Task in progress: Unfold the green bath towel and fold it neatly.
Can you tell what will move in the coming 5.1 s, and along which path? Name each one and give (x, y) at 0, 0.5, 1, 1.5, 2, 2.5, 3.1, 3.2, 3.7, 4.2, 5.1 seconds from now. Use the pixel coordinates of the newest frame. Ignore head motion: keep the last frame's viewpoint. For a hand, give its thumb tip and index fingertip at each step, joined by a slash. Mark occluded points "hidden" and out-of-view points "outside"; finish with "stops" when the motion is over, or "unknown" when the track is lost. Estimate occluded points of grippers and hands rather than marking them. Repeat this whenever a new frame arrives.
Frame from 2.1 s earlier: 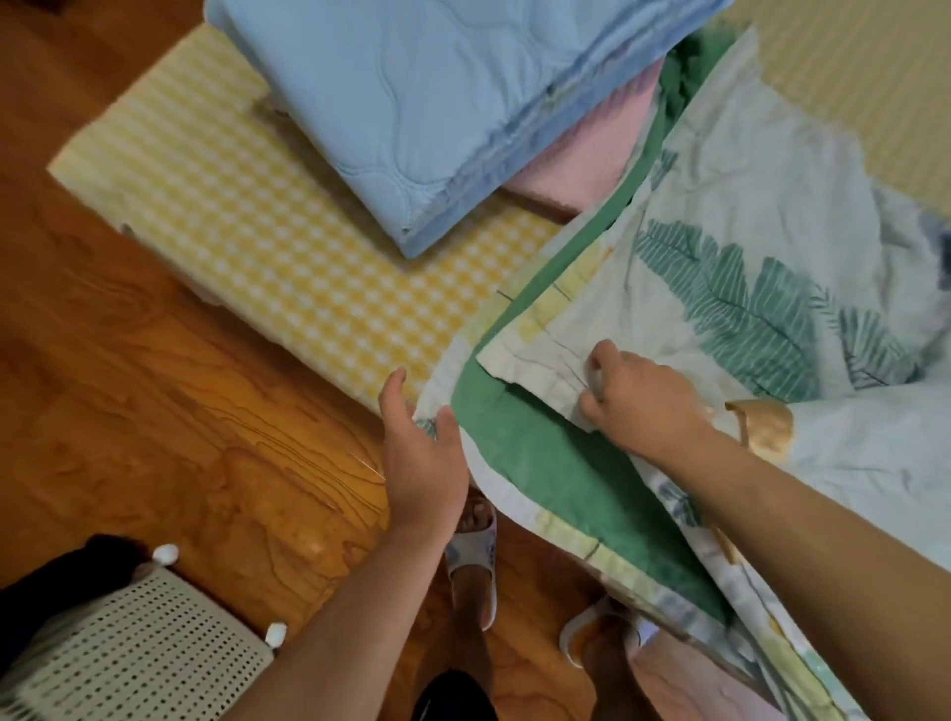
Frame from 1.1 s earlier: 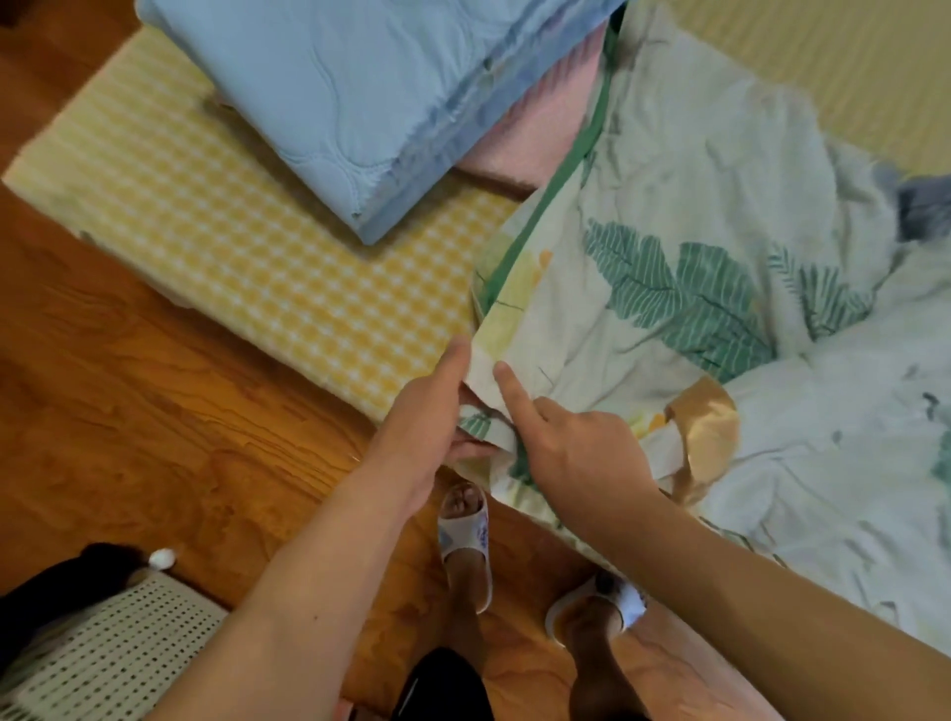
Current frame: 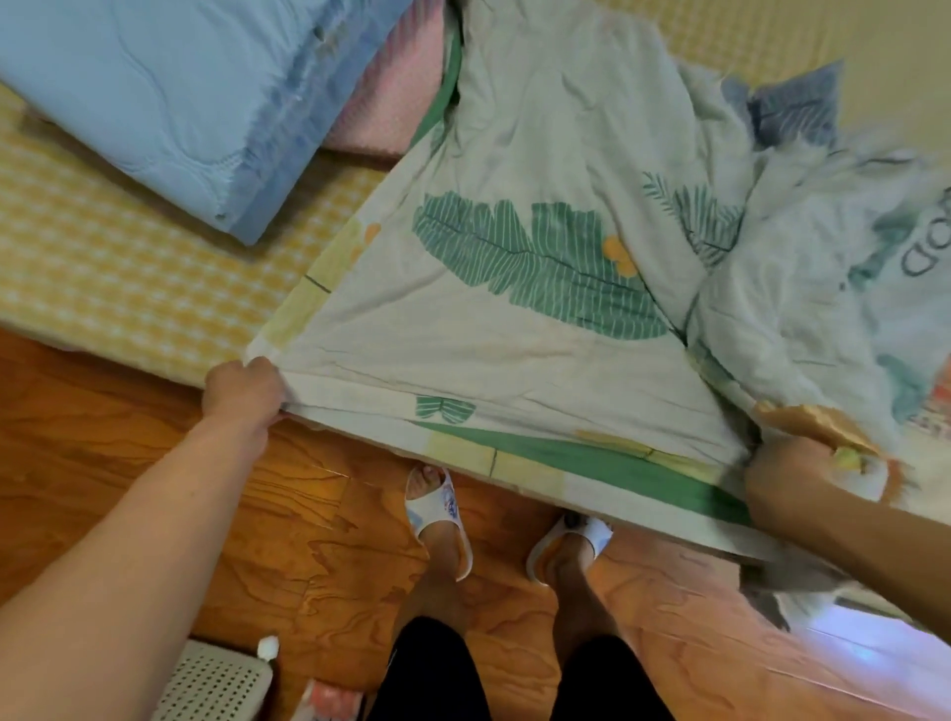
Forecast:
white and green leaf-print towel: (639, 282) (665, 290) (673, 303) (682, 300) (678, 311) (673, 307) (756, 319) (753, 328) (767, 334) (779, 342) (902, 416)
left hand: (266, 382)/(269, 377) (297, 367)/(281, 363) (282, 382)/(269, 373) (297, 394)/(292, 378) (286, 371)/(282, 361) (272, 387)/(262, 365) (630, 541)/(614, 483) (614, 549)/(606, 493) (599, 450)/(529, 433) (378, 371)/(349, 379) (428, 542)/(455, 494)
right hand: (748, 474)/(753, 458) (729, 507)/(739, 499) (912, 607)/(900, 583) (778, 588)/(733, 540) (757, 597)/(725, 564) (727, 570)/(711, 541) (946, 584)/(921, 522) outside/(945, 557) outside/(930, 541) (863, 579)/(855, 547) outside

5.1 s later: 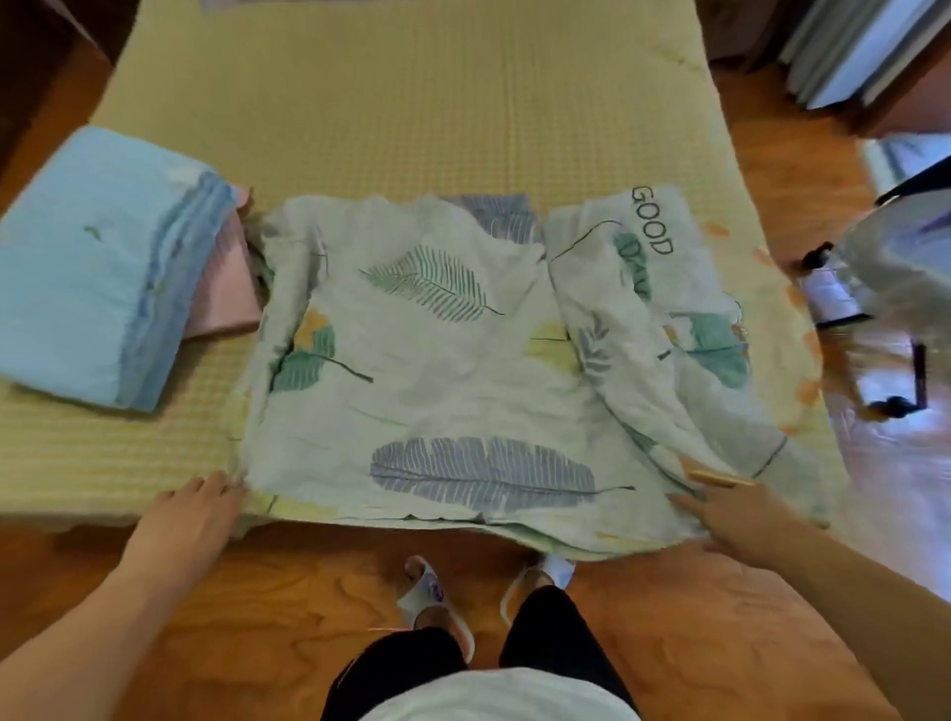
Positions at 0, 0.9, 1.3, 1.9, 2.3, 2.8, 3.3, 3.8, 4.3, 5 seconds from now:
left hand: (205, 537)/(223, 506) (381, 516)/(366, 528) (383, 515)/(373, 530) (440, 528)/(405, 504) (387, 528)/(390, 510) (379, 530)/(390, 518) (385, 537)/(381, 543) (451, 559)/(418, 511) (422, 529)/(413, 525) (394, 544)/(399, 533)
right hand: (700, 532)/(671, 488) (570, 537)/(573, 532) (578, 519)/(578, 525) (636, 486)/(632, 481) (648, 482)/(648, 474) (623, 545)/(618, 528) (556, 530)/(561, 538) (562, 499)/(591, 504) (590, 504)/(574, 494) (593, 568)/(581, 555)

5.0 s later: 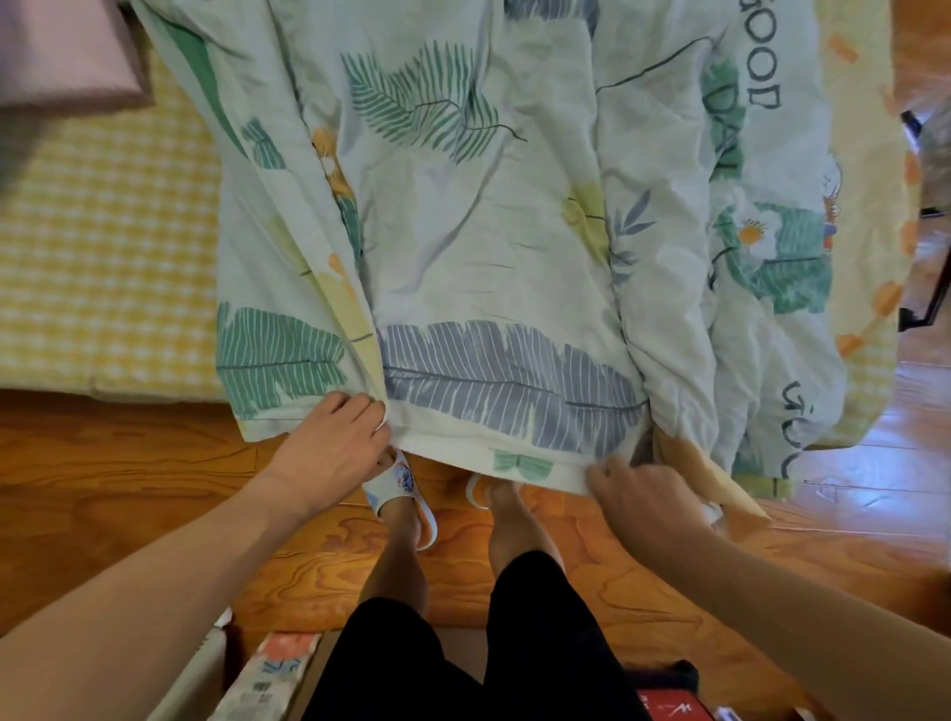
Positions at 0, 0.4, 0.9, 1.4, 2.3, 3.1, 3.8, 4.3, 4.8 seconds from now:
white and green leaf-print towel: (528, 230) (531, 230) (388, 213) hidden hidden hidden hidden hidden hidden
left hand: (360, 449)/(367, 434) (342, 436)/(359, 428) outside unknown
right hand: (617, 493)/(601, 475) (538, 456)/(554, 471) outside/(900, 175) unknown

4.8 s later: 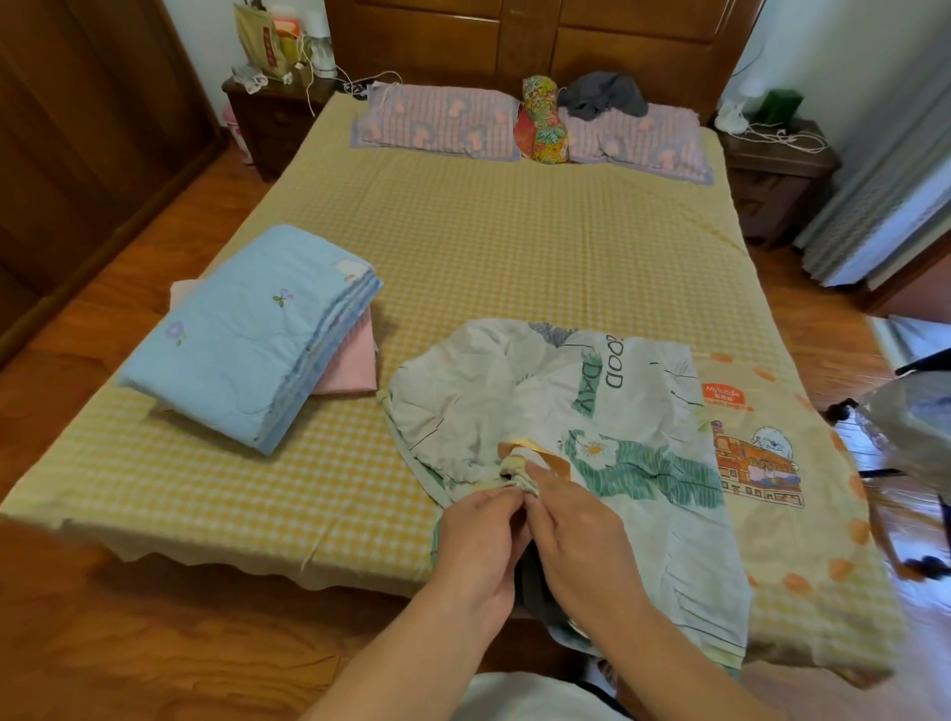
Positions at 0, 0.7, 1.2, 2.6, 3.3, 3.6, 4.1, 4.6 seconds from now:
white and green leaf-print towel: (565, 453) (685, 435) outside outside outside outside (688, 499) (744, 365)
left hand: (525, 495)/(543, 488) (773, 415)/(747, 433) outside outside outside/(929, 216) (804, 198)/(818, 213) (549, 543)/(541, 509) (508, 221)/(506, 207)
right hand: (521, 495)/(522, 460) (915, 274)/(903, 234) unknown

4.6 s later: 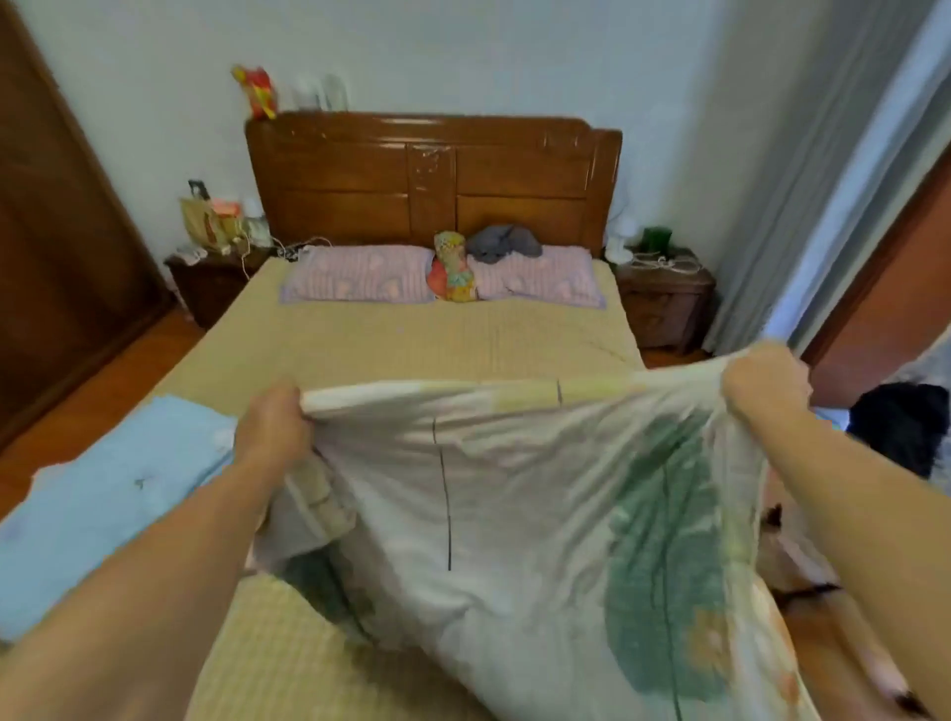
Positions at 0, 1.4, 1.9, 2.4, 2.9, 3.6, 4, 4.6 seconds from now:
white and green leaf-print towel: (528, 535) (471, 555) (445, 553) (446, 559) (440, 564) (441, 561) (460, 560) (481, 555)
left hand: (295, 407)/(295, 394) outside outside outside outside outside outside outside
right hand: (735, 344)/(730, 350) outside outside outside (497, 707)/(491, 703) (558, 701)/(569, 707) outside (667, 720)/outside

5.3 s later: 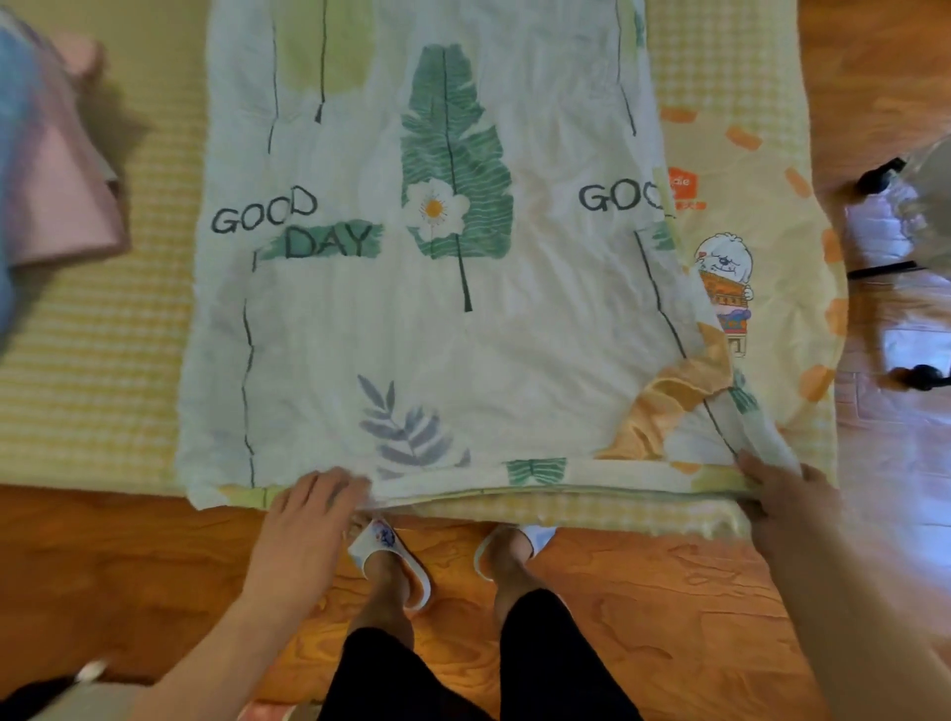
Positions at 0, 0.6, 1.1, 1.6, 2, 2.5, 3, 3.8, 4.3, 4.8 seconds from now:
white and green leaf-print towel: (438, 238) (386, 237) (332, 293) (378, 315) (407, 254) (381, 236) (385, 248) (407, 253) (376, 276) hidden
left hand: (318, 550)/(359, 493) (193, 447)/(207, 445) (48, 568)/(46, 564) (68, 402)/(77, 400) (152, 330)/(142, 322) (162, 303)/(164, 290) (193, 269)/(196, 234) (287, 275)/(288, 273) (130, 439)/(180, 420) unknown
right hand: (718, 443)/(742, 460) (584, 426)/(602, 421) (618, 608)/(624, 600) (625, 445)/(625, 449) (474, 269)/(473, 266) (343, 334)/(357, 287) (351, 304)/(362, 284) (396, 296)/(415, 295) (572, 430)/(573, 415) unknown

